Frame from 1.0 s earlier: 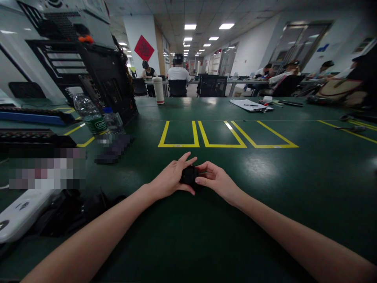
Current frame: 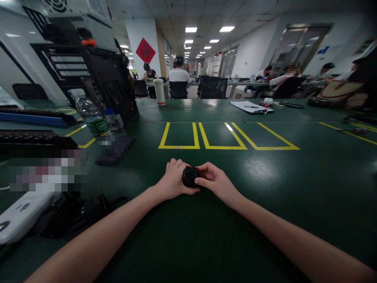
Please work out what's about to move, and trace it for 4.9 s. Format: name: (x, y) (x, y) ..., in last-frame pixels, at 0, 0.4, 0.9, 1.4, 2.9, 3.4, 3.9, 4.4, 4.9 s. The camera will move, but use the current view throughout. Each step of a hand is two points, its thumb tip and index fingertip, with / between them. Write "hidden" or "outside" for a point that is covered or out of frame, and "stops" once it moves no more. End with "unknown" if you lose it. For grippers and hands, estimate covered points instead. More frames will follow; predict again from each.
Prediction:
left hand: (197, 191)/(192, 172) (196, 190)/(190, 172) (197, 189)/(190, 172) (196, 190)/(191, 171) (196, 189)/(198, 166) (196, 189)/(198, 168) (196, 190)/(198, 167) (198, 192)/(198, 168) (201, 193)/(195, 165)

